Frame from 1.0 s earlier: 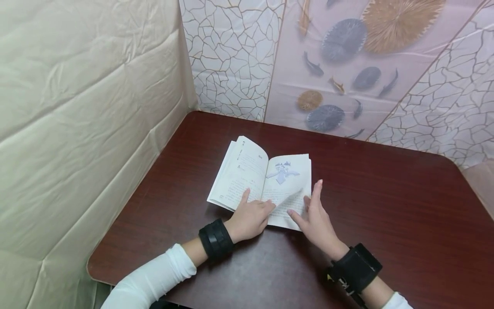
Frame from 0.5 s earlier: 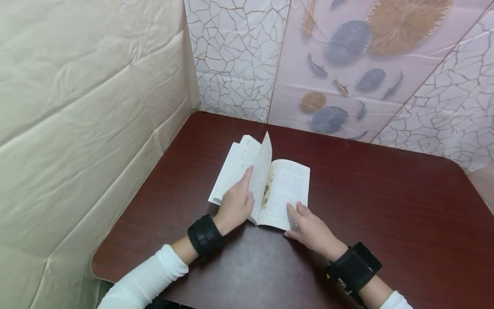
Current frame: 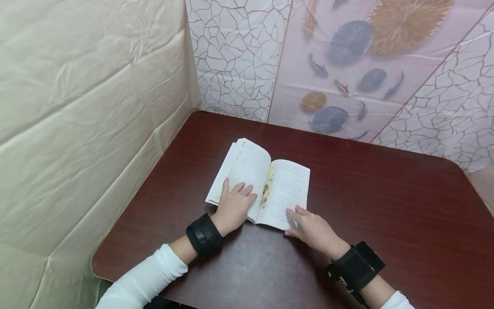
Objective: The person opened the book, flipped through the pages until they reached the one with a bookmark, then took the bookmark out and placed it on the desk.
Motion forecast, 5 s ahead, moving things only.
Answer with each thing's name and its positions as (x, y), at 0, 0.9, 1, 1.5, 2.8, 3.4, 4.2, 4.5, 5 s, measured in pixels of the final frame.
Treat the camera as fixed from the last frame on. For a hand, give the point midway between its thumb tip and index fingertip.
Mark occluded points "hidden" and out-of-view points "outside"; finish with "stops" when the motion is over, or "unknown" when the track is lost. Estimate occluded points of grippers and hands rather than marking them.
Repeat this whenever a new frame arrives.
cream illustrated bookmark: (268, 187) (268, 187) (268, 187) (270, 187) (288, 192) (327, 206) stops
left hand: (255, 200) (274, 218) (275, 218) (275, 219) (274, 219) (275, 217) (275, 217) (275, 217) (273, 215)
right hand: (290, 220) (290, 218) (290, 218) (281, 196) (298, 194) (335, 210) (333, 215) (308, 205) (278, 220)

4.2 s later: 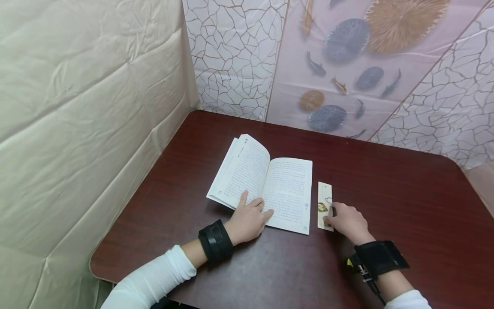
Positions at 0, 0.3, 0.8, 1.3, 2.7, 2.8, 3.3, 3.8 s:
purple-covered book: (262, 185) (262, 185) (262, 185) (265, 185) (285, 194) stops
left hand: (274, 216) (274, 216) (271, 213) (244, 176) (290, 219) (289, 221) stops
right hand: (332, 213) (307, 203) (277, 218) (278, 219) (285, 234) (286, 233) (294, 228) (295, 227)

